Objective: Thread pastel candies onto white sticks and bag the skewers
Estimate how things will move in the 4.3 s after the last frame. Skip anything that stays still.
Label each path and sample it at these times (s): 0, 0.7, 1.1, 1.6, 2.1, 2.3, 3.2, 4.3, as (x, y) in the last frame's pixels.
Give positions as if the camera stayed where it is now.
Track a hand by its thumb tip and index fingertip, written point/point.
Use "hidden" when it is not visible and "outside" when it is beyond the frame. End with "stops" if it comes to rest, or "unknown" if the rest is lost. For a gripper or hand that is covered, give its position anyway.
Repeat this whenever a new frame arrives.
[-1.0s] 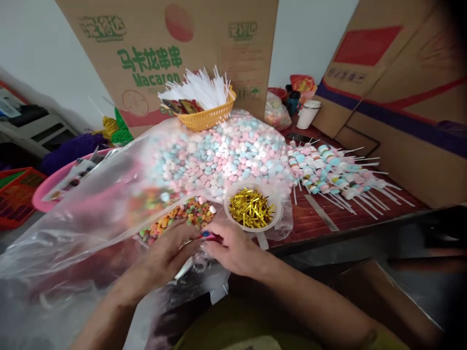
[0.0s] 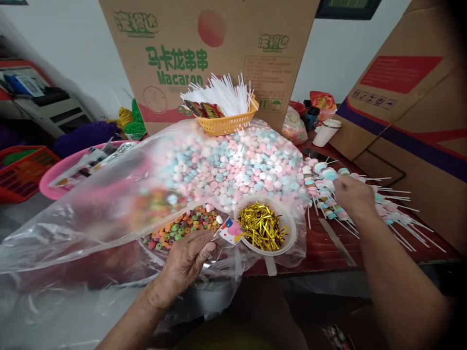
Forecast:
pastel candy skewer with blue end: hidden (270, 250) (265, 261) (285, 239) (355, 217) (358, 217) (257, 233) (235, 254)
small printed clear bag: (223, 238) (214, 264) (219, 271) (227, 256) (216, 234) (214, 234) (203, 247) (202, 260)
left hand: (210, 244)/(221, 237) (201, 262)/(209, 260) (210, 262)/(213, 265) (209, 261)/(208, 266) (202, 242)/(207, 238) (200, 241)/(204, 237) (222, 219)/(224, 221) (213, 241)/(213, 232)
right hand: (336, 186)/(331, 191) (314, 257)/(296, 256) (302, 263)/(290, 265) (323, 258)/(311, 253) (364, 237)/(359, 245) (357, 236)/(350, 239) (274, 256)/(269, 257) (254, 282)/(250, 291)

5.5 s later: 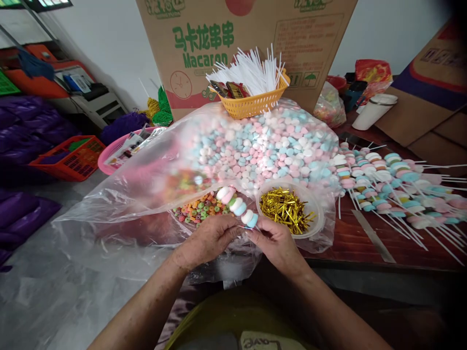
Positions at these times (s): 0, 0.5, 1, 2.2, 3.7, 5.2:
pastel candy skewer with blue end: (238, 207) (280, 207) (287, 248) (290, 241) (273, 248) (248, 254)
small printed clear bag: (239, 231) (239, 233) (238, 240) (252, 237) (250, 244) (246, 253)
left hand: (243, 230)/(242, 239) (225, 234)/(229, 242) (226, 233)/(229, 242) (238, 240)/(237, 238) (251, 243)/(244, 231) (244, 267)/(242, 255)
right hand: (248, 231)/(251, 234) (301, 233)/(293, 229) (333, 258)/(315, 250) (337, 261)/(323, 249) (313, 258)/(300, 261) (277, 259)/(271, 263)

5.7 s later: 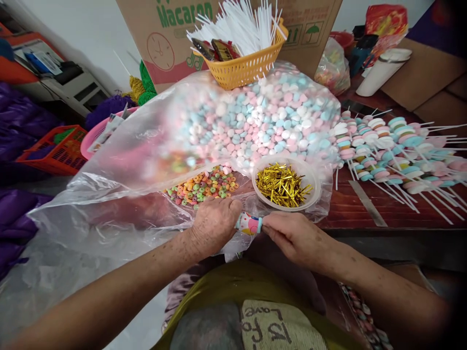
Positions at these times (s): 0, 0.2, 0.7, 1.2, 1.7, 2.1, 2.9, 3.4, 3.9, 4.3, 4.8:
pastel candy skewer with blue end: (243, 223) (237, 217) (242, 224) (223, 240) (226, 245) (227, 259) (230, 232) (232, 218) (239, 233) (234, 238) (233, 242)
small printed clear bag: (244, 224) (237, 217) (242, 224) (224, 240) (227, 244) (227, 259) (230, 233) (232, 219) (239, 234) (234, 239) (232, 244)
gold twist tie: hidden hidden hidden hidden hidden hidden hidden (282, 176) (246, 210) (239, 213) (237, 216)
left hand: (234, 218)/(234, 214) (245, 228)/(235, 213) (266, 249)/(258, 228) (223, 236)/(231, 240) (237, 222)/(237, 238) (239, 227)/(243, 246) (247, 229)/(250, 233) (242, 199)/(243, 204) (247, 215)/(255, 223) (245, 208)/(252, 215) (243, 219)/(245, 226)
right hand: (265, 228)/(269, 240) (276, 217)/(279, 227) (259, 222)/(258, 231) (259, 216)/(260, 226) (247, 218)/(244, 211) (239, 226)/(253, 240) (265, 223)/(267, 243) (281, 181)/(274, 190) (252, 213)/(239, 181) (248, 218)/(253, 230) (244, 220)/(243, 219)

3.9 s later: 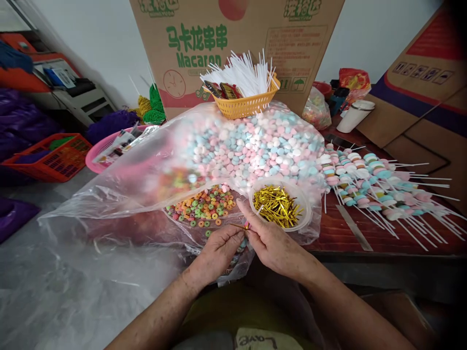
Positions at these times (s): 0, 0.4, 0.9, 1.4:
pastel candy skewer with blue end: (237, 251) (233, 255) (231, 260) (223, 257)
small printed clear bag: (237, 252) (233, 256) (230, 262) (222, 260)
gold twist tie: (244, 228) (238, 231) (236, 233) (231, 219)
left hand: (246, 233)/(253, 242) (244, 226)/(250, 233) (243, 237)/(244, 244) (234, 223)/(234, 216)
right hand: (250, 231)/(239, 200) (247, 236)/(252, 248) (242, 238)/(242, 236) (229, 224)/(240, 237)

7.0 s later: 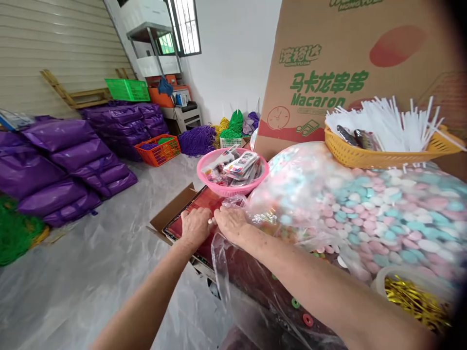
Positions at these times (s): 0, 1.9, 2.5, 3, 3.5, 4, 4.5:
stack of printed clear bags: (241, 164) (242, 157) (242, 156) (243, 154) (309, 154) outside (348, 308)
left hand: (213, 219)/(207, 218) (243, 165)/(242, 161) stops
right hand: (213, 218)/(216, 215) (248, 175)/(246, 180) (245, 178)/(244, 183) (245, 175)/(244, 175) (331, 155)/(321, 147) outside/(348, 345) outside

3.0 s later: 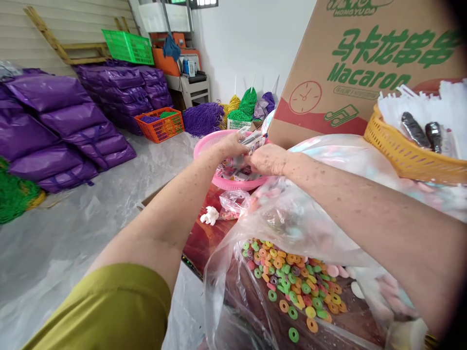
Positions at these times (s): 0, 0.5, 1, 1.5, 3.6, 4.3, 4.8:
stack of printed clear bags: (252, 141) (370, 153) outside outside outside stops
right hand: (251, 167)/(249, 168) (436, 162)/(394, 143) outside outside unknown

